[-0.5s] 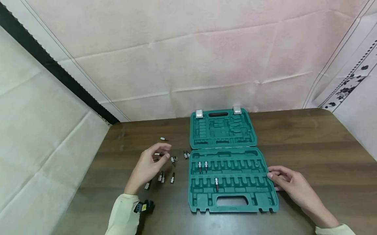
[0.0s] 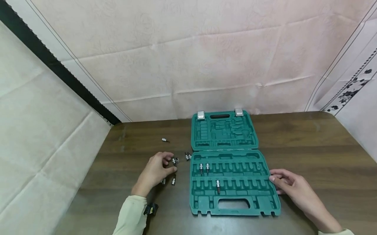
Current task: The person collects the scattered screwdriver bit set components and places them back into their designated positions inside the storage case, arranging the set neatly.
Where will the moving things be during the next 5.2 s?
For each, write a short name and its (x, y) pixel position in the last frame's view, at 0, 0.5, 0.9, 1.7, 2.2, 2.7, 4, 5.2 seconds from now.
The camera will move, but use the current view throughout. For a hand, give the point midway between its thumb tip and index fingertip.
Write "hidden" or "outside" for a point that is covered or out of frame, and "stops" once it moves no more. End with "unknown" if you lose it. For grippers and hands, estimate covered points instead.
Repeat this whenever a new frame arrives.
chrome socket with black bit: (174, 162) (174, 162) (174, 163) (175, 157) (186, 159) (196, 162) (217, 167) (221, 168)
left hand: (174, 163) (174, 164) (174, 165) (175, 157) (185, 159) (197, 162) (217, 168) (220, 168)

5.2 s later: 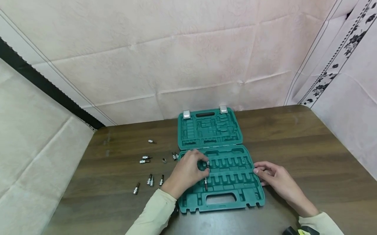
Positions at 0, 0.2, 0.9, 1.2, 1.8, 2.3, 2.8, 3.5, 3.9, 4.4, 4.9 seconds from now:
left hand: (208, 165) (208, 166) (207, 166) (203, 163) (173, 151) (160, 159) (163, 162) (157, 168) (160, 167) (162, 168) (164, 168)

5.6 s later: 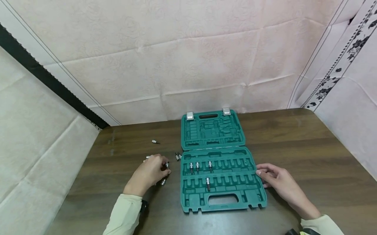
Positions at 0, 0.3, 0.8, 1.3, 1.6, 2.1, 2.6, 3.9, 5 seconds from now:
chrome socket with black bit: (167, 166) (169, 164) (175, 160) (184, 162) (189, 165) (196, 167) (203, 170) (216, 182) (216, 182)
left hand: (168, 169) (169, 166) (175, 161) (184, 162) (190, 166) (197, 169) (204, 171) (217, 182) (217, 186)

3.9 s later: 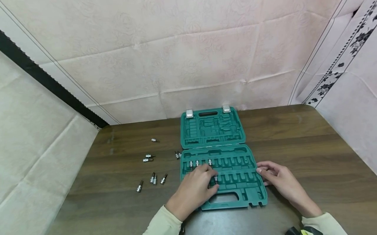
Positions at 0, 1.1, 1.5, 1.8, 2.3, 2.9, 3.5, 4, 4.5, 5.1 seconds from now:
chrome socket with black bit: (164, 180) (164, 180) (164, 180) (164, 180) (164, 180) (163, 180) (167, 178) (170, 174) (171, 174) (173, 170)
left hand: (217, 180) (217, 184) (209, 175) (195, 168) (170, 167) (163, 178) (166, 179) (171, 176) (171, 176) (173, 172)

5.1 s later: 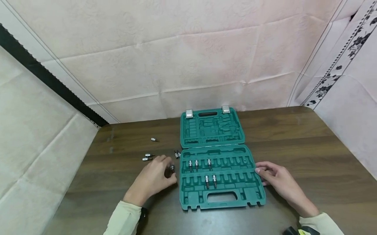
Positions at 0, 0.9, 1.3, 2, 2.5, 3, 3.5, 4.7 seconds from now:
chrome socket with black bit: (173, 169) (186, 166) (191, 167) (205, 170) (215, 175) (221, 178) stops
left hand: (172, 171) (187, 167) (192, 168) (206, 171) (215, 176) (221, 179) (223, 179) (220, 178)

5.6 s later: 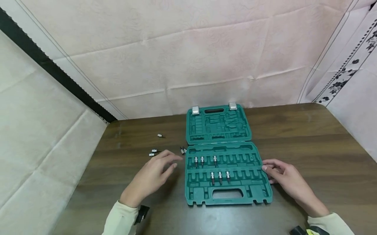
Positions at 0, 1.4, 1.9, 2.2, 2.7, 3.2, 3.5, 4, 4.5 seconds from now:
chrome socket with black bit: hidden (164, 174) (170, 173) (173, 169) (177, 171) (177, 172) (177, 173) (180, 169) (187, 166)
left hand: (178, 163) (163, 174) (169, 175) (173, 171) (177, 173) (178, 174) (178, 175) (181, 170) (188, 167)

